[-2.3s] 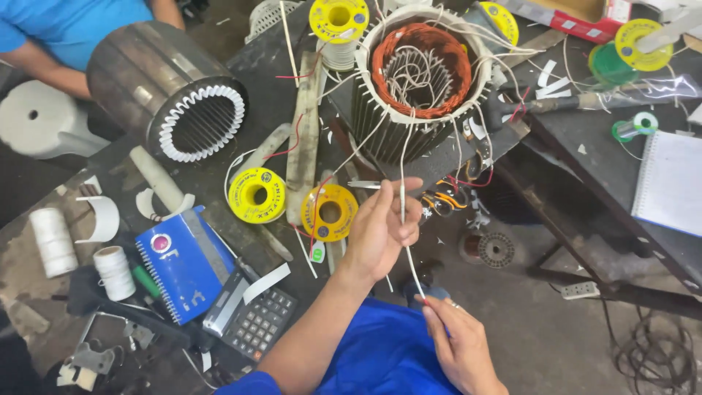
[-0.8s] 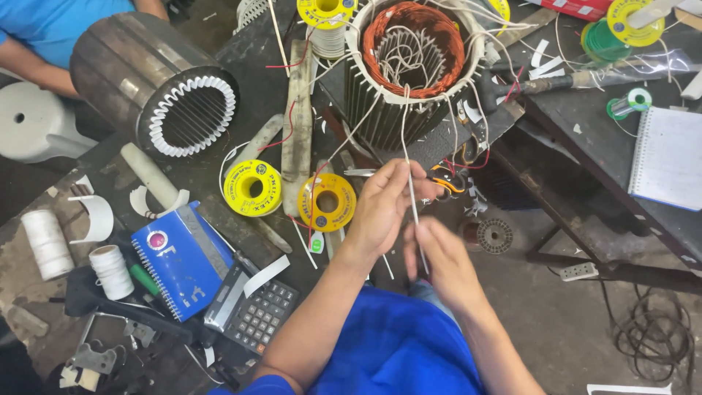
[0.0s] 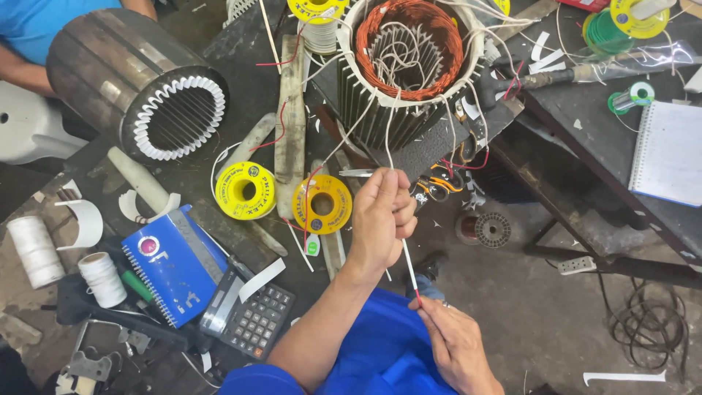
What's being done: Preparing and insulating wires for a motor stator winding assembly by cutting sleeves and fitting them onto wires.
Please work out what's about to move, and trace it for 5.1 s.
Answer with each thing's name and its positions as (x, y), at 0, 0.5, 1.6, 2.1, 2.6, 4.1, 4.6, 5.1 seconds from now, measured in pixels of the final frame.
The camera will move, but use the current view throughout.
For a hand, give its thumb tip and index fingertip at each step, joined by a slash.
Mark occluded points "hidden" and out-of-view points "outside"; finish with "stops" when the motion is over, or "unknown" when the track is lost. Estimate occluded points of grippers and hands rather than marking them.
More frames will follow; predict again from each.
left hand: (393, 171)/(405, 188) (398, 165)/(418, 177) (378, 167)/(397, 180) (384, 161)/(399, 176) (387, 161)/(401, 174) (385, 161)/(395, 178) (391, 154)/(398, 174) (381, 161)/(417, 161)
right hand: (423, 316)/(413, 299) (436, 307)/(421, 299) (414, 305)/(400, 277) (430, 314)/(420, 300) (436, 323)/(428, 309) (483, 293)/(469, 313) (459, 285)/(463, 310) (474, 285)/(460, 304)

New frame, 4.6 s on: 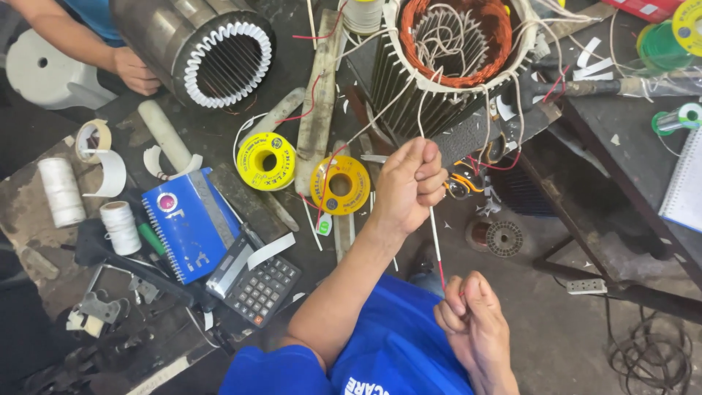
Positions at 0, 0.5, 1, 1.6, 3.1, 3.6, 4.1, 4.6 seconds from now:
red lead wire with white sleeve: (431, 206) (425, 204) (428, 212) (429, 205) (433, 204) (434, 189) (427, 188) (430, 210)
left hand: (423, 139)/(427, 160) (411, 145)/(448, 149) (419, 154)/(441, 160) (420, 142)/(428, 161) (419, 144)/(424, 158) (432, 151)/(450, 159) (416, 145)/(436, 153) (424, 161)/(439, 178)
right hand: (472, 282)/(471, 306) (488, 283)/(471, 299) (489, 290)/(490, 270) (464, 288)/(453, 297) (469, 300)/(459, 309) (522, 216)/(497, 214) (433, 232)/(415, 233) (436, 258)/(431, 245)

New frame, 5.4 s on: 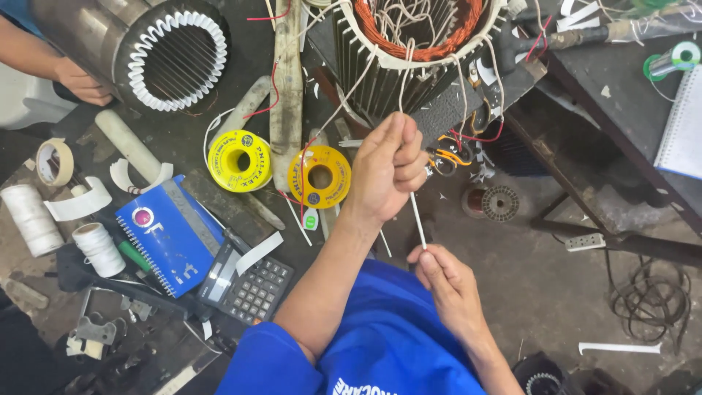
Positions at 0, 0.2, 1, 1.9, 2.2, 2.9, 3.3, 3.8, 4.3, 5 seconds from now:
red lead wire with white sleeve: (412, 193) (414, 180) (412, 184) (407, 209) (415, 203) (414, 207) (410, 215) (423, 226) (425, 222) (419, 204)
left hand: (400, 117)/(406, 142) (402, 134)/(438, 141) (397, 108)/(404, 138) (406, 270)/(417, 262) (409, 273)/(411, 260) (402, 281)/(399, 282) (392, 362)/(413, 358) (382, 338)/(399, 314) (404, 338)/(418, 363) (420, 329)/(416, 353)
right hand: (424, 255)/(410, 264) (422, 246)/(404, 250) (424, 261)/(412, 274) (414, 166)/(395, 170) (416, 161)/(400, 171) (424, 159)/(410, 167) (412, 157)/(405, 161) (422, 170)/(419, 177) (432, 161)/(423, 169) (438, 138)/(398, 168)

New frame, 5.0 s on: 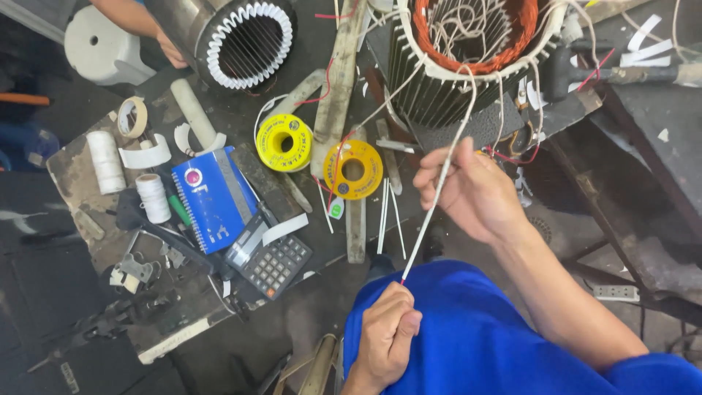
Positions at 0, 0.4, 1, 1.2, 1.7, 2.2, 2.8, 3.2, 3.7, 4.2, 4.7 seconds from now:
red lead wire with white sleeve: (437, 200) (446, 203) (452, 218) (450, 217) (465, 211) (488, 208) (474, 221) (478, 212) (487, 206) (483, 198) (470, 222)
left hand: (415, 311)/(407, 336) (425, 346)/(422, 348) (433, 333)/(417, 349) (434, 337)/(417, 352) (461, 350)/(430, 361) (429, 222)/(440, 203) (475, 165)/(485, 188) (472, 138)/(482, 163) (486, 165)/(508, 180) (485, 169)/(501, 177) (474, 160)/(479, 186)
right hand: (466, 143)/(424, 164) (492, 141)/(447, 161) (470, 171)/(462, 182) (470, 166)/(463, 173) (479, 151)/(487, 149) (482, 286)/(451, 286) (480, 319)/(467, 321) (485, 315)/(469, 301) (485, 297)/(489, 266) (480, 213)/(468, 214) (477, 281)/(456, 266)

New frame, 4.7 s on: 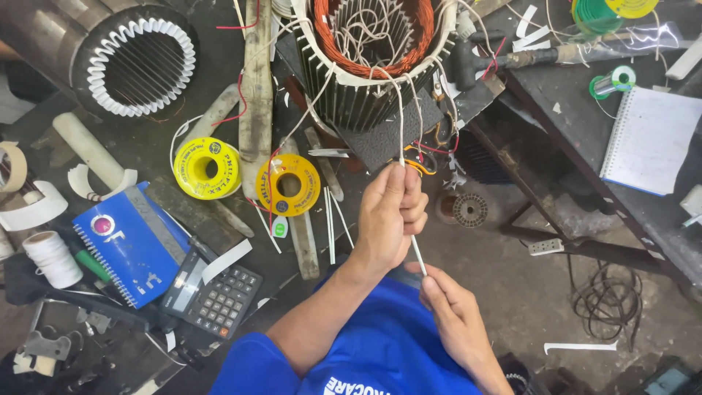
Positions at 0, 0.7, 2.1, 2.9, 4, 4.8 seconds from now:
red lead wire with white sleeve: (409, 225) (406, 196) (391, 197) (388, 190) (375, 215) (373, 198)
left hand: (400, 166)/(410, 190) (388, 122)/(396, 152) (387, 163)/(416, 171) (402, 178)/(421, 176) (355, 160)/(383, 165) (356, 138)/(364, 162)
right hand: (427, 280)/(405, 268) (418, 284)/(404, 284) (408, 279)/(402, 250) (391, 211)/(379, 210) (484, 261)/(469, 255) (415, 302)/(404, 317)

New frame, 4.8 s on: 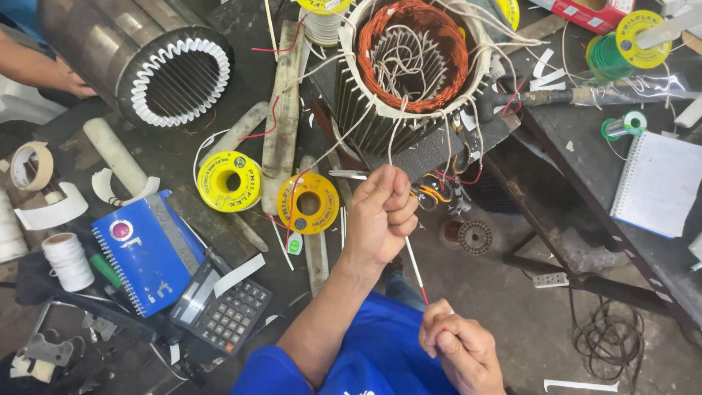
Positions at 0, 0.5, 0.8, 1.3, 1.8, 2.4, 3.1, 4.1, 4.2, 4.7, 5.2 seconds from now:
red lead wire with white sleeve: (404, 228) (401, 227) (415, 226) (414, 202) (404, 222) (408, 227) (406, 235) (410, 221) (420, 212) (400, 208) (404, 229)
left hand: (391, 169)/(398, 193) (384, 181)/(413, 194) (404, 185)/(433, 196) (413, 177)/(433, 178) (393, 168)/(417, 169) (389, 170)/(415, 168) (396, 171)/(407, 192) (414, 174)/(438, 191) (420, 175)/(451, 183) (381, 149)/(397, 172) (398, 177)/(416, 186)
right hand: (443, 335)/(428, 349) (481, 308)/(456, 321) (522, 285)/(510, 239) (415, 198)/(394, 206) (421, 286)/(413, 280) (491, 289)/(475, 293) (420, 360)/(416, 363) (546, 327)/(496, 263) (533, 254)/(485, 236) (412, 241)/(401, 267) (417, 282)/(412, 272)

